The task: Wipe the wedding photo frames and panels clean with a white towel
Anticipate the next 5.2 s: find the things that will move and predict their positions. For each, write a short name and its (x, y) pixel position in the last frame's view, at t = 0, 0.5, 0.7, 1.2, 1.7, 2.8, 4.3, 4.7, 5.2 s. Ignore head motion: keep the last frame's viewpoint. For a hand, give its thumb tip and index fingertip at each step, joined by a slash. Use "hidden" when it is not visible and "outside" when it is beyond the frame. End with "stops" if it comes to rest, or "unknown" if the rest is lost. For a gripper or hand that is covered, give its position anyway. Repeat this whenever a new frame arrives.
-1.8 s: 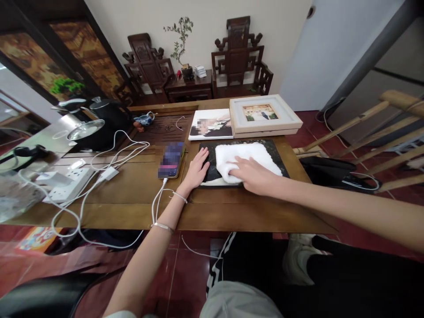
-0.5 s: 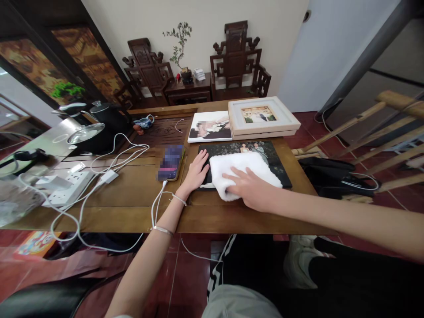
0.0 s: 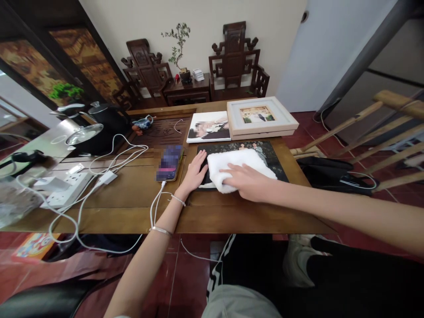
white towel: (238, 169) (228, 166) (233, 181) (235, 147) hidden (273, 163) (267, 156) (267, 146) (275, 188)
left hand: (207, 165)/(209, 152) (199, 157)/(203, 147) (203, 158)/(206, 149) (210, 166)/(212, 155) stops
right hand: (244, 184)/(222, 186) (227, 180)/(212, 184) (239, 196)/(222, 204) (239, 158)/(224, 158) unknown

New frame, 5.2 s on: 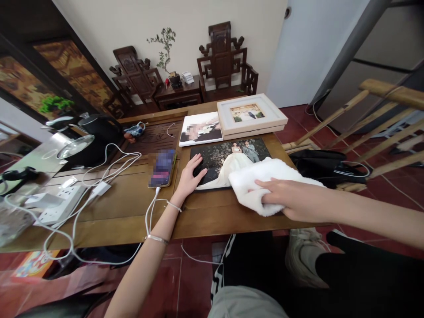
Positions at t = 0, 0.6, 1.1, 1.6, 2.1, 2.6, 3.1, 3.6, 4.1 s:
white towel: (268, 185) (244, 146) (248, 160) (244, 169) (230, 143) (240, 177) (228, 156) (228, 152) (238, 188)
right hand: (287, 202)/(265, 208) (251, 153)/(238, 156) (253, 174)/(237, 176) (249, 183)/(235, 187) (233, 152)/(220, 153) (243, 195)/(225, 197) (232, 166)/(219, 169) (228, 166)/(213, 165) (243, 204)/(226, 208)

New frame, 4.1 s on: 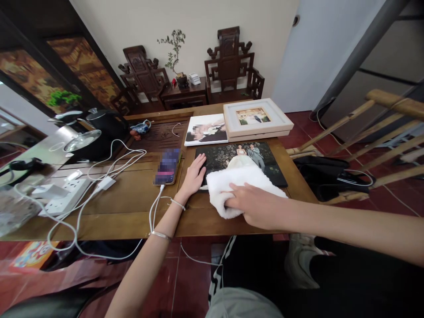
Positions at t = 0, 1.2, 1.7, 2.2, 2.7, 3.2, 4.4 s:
white towel: (242, 190) (233, 182) (229, 147) (220, 148) (265, 145) (273, 180) (276, 179)
left hand: (205, 167)/(209, 157) (204, 163)/(205, 153) (211, 170)/(211, 160) stops
right hand: (247, 206)/(229, 209) (237, 196)/(221, 204) (230, 155)/(216, 155) (220, 150)/(209, 151) (274, 150)/(263, 152) (296, 201)/(276, 204) (294, 199)/(275, 202)

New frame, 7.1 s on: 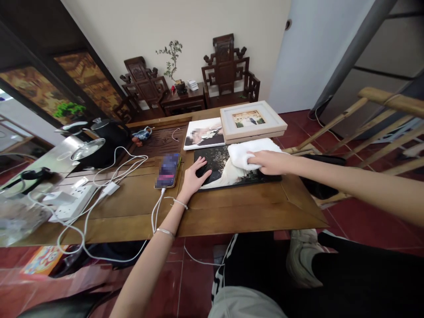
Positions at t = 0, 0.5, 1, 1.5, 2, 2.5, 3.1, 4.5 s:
white towel: (254, 154) (251, 178) (233, 153) (236, 161) (236, 174) (228, 154) (242, 178) (228, 150)
right hand: (265, 166)/(251, 168) (261, 197)/(241, 198) (239, 165)/(226, 166) (240, 176)/(223, 177) (241, 189)/(227, 193) (230, 168)/(214, 168) (250, 193)/(234, 197) (226, 157)/(214, 157)

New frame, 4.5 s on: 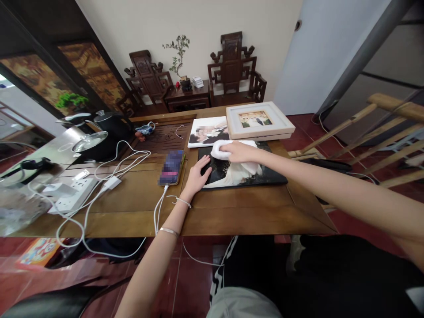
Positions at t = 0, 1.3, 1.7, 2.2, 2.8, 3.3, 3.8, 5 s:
white towel: (234, 150) (276, 179) (261, 157) (263, 150) (275, 185) (257, 151) (263, 161) (243, 147)
right hand: (231, 157)/(218, 156) (291, 201)/(274, 205) (276, 168)/(266, 173) (271, 163)/(260, 167) (292, 208)/(274, 210) (269, 160)/(256, 164) (274, 175)/(261, 178) (247, 159)/(235, 160)

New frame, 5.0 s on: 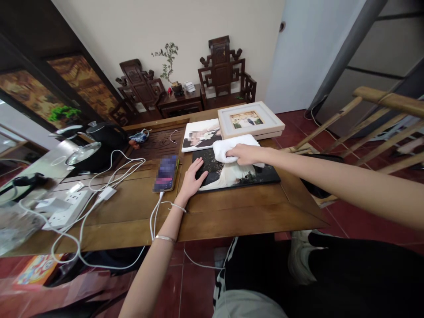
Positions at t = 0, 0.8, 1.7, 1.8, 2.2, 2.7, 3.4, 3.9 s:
white towel: (236, 148) (238, 171) (237, 174) (240, 182) (230, 170) (221, 159) (241, 165) (209, 151)
right hand: (240, 159)/(229, 161) (245, 185)/(230, 188) (245, 190)/(225, 192) (247, 198)/(226, 201) (235, 182)/(220, 185) (219, 173)/(206, 174) (244, 178)/(231, 181) (204, 157)/(198, 157)

